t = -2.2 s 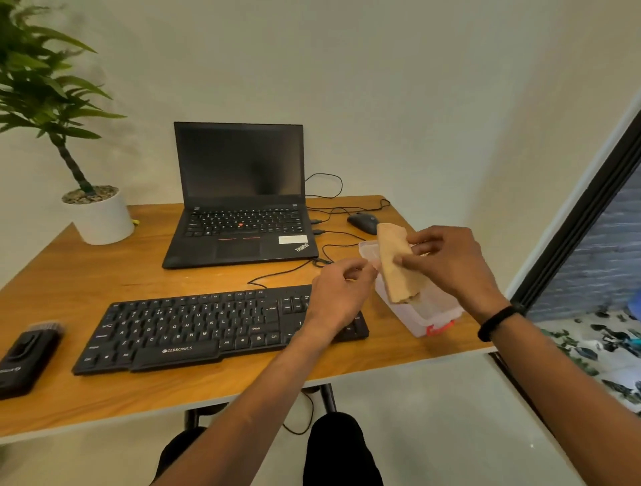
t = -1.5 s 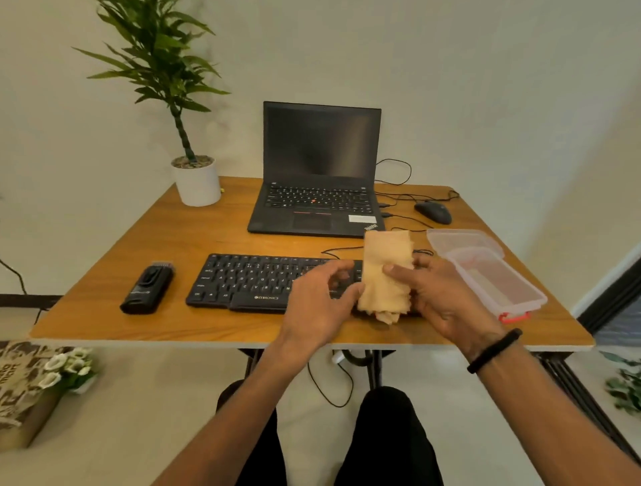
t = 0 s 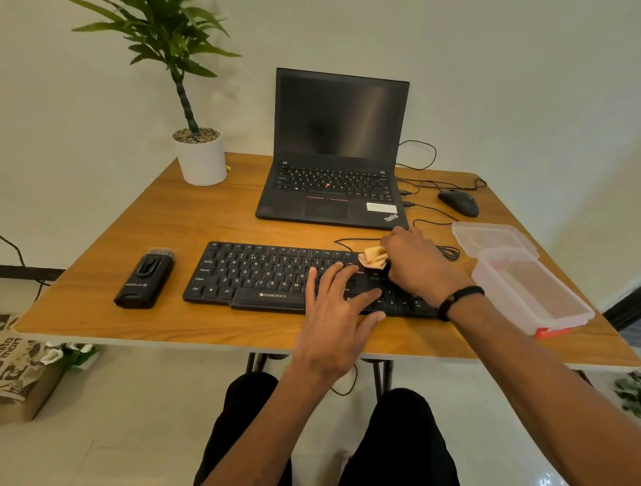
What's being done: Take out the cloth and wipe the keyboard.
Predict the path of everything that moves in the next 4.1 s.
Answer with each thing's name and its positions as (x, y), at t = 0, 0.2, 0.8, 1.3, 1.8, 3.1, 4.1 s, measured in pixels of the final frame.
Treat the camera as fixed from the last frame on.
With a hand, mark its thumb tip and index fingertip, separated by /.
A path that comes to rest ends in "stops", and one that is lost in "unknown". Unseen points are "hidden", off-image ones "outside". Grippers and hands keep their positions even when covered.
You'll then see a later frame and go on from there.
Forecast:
beige cleaning cloth: (374, 258) (350, 254) (415, 256) (435, 242) (409, 255) (409, 261) (423, 276)
right hand: (389, 266)/(382, 242) (361, 261)/(354, 246) (421, 257)/(409, 246) (431, 232)/(437, 240) (421, 274)/(407, 249) (422, 285)/(402, 256) (430, 302)/(415, 270)

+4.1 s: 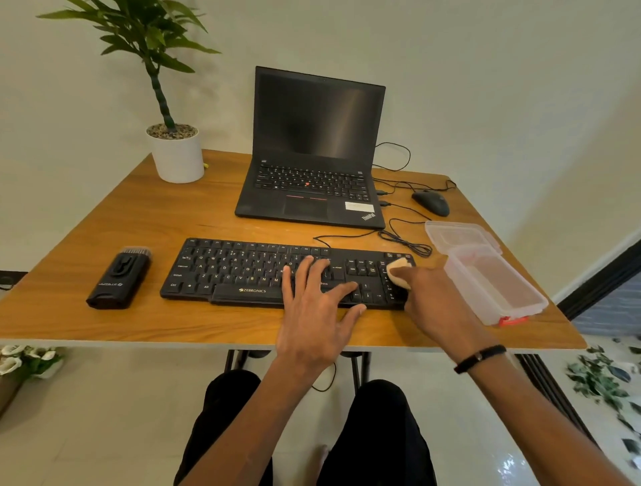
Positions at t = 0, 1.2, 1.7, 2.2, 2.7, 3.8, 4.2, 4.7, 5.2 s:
beige cleaning cloth: (399, 272) (398, 305) (366, 273) (345, 283) (352, 272) (367, 299) (358, 270) (343, 250) (351, 237)
left hand: (364, 303)/(354, 279) (367, 307)/(355, 288) (361, 305)/(339, 265) (345, 297)/(309, 253) (345, 298)/(308, 254) (344, 297)/(302, 250) (344, 298)/(302, 250) (344, 296)/(296, 245) (295, 290)/(221, 233)
right hand: (406, 296)/(391, 266) (401, 303)/(393, 289) (367, 289)/(364, 268) (347, 304)/(338, 281) (363, 293)/(347, 265) (390, 311)/(365, 313) (362, 299)/(347, 267) (349, 267)/(337, 243) (349, 247)/(351, 239)

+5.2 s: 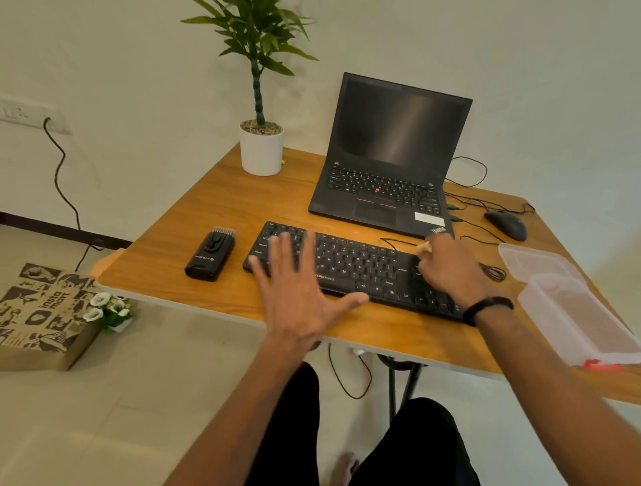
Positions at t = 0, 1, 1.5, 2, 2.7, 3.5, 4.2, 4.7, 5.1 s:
beige cleaning cloth: (425, 248) (271, 211) (279, 224) (284, 233) (261, 246) (273, 270) (356, 294) (407, 299) (362, 239)
left hand: (368, 291)/(304, 226) (317, 289)/(248, 207) (314, 289)/(241, 209) (317, 295)/(243, 206) (283, 281)/(229, 205) (306, 287)/(247, 207) (302, 287)/(249, 209) (298, 284)/(252, 212) (305, 280)/(262, 220)
right hand: (423, 258)/(424, 250) (273, 206)/(270, 213) (288, 241)/(271, 222) (290, 227)/(273, 219) (268, 263)/(249, 250) (300, 267)/(279, 280) (380, 282)/(363, 297) (414, 273)/(409, 296) (372, 243)/(362, 233)

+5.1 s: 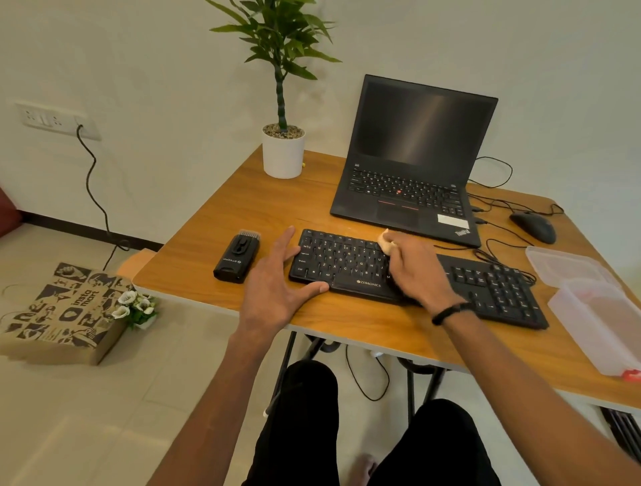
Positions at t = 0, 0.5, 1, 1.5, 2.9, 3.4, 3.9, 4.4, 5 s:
beige cleaning cloth: (386, 241) (367, 291) (373, 239) (346, 291) (323, 232) (313, 261) (355, 290) (392, 251) (463, 285)
left hand: (330, 283)/(288, 223) (329, 285)/(292, 227) (329, 284)/(290, 225) (325, 285)/(289, 226) (325, 286)/(279, 221) (326, 288)/(272, 217) (323, 286)/(276, 217) (392, 298)/(350, 225) (417, 302)/(370, 227)
right hand: (396, 246)/(386, 236) (387, 283)/(356, 275) (364, 253)/(358, 239) (368, 278)/(340, 282) (330, 229)/(321, 220) (337, 254)/(316, 268) (367, 258)/(358, 275) (419, 231)/(402, 239) (467, 245)/(459, 262)

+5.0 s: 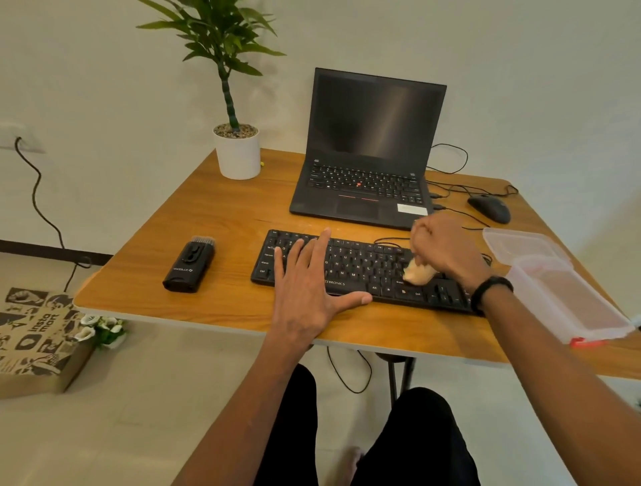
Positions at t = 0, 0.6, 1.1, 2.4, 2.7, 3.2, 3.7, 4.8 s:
beige cleaning cloth: (419, 272) (393, 248) (381, 298) (388, 295) (315, 280) (212, 203) (203, 219) (207, 220)
left hand: (374, 294)/(323, 223) (372, 302)/(327, 236) (370, 305)/(327, 242) (366, 298)/(344, 263) (305, 269)/(294, 254) (202, 189)/(185, 186) (186, 206)/(180, 209) (308, 297)/(265, 240)
right hand: (419, 232)/(412, 250) (408, 248)/(386, 247) (401, 296)/(381, 304) (406, 291)/(395, 278) (332, 268)/(326, 263) (228, 203)/(238, 196) (226, 213)/(223, 207) (453, 329)/(484, 297)

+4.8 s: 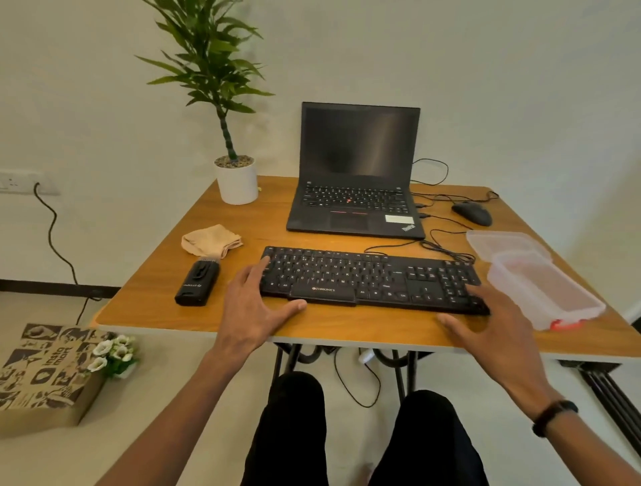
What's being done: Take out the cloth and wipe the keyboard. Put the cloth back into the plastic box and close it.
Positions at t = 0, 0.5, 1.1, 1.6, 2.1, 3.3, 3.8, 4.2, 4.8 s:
beige cleaning cloth: (211, 241) (211, 241) (211, 241) (211, 241) (211, 241) (247, 201) (400, 242) (542, 255) (539, 291)
black external keyboard: (373, 280) (365, 263) (364, 252) stops
left hand: (306, 302)/(264, 254) (306, 280)/(261, 229) (306, 273)/(268, 225) (228, 268)/(212, 249) (171, 267)/(182, 289) (243, 198)/(242, 191) (386, 247)/(385, 244) (508, 251)/(492, 234) (533, 259)/(542, 260)
right hand: (440, 321)/(466, 290) (434, 287)/(458, 275) (419, 287)/(437, 260) (297, 283)/(300, 261) (210, 267)/(219, 283) (240, 159)/(234, 164) (417, 218)/(418, 210) (577, 246)/(581, 237) (558, 299)/(575, 303)

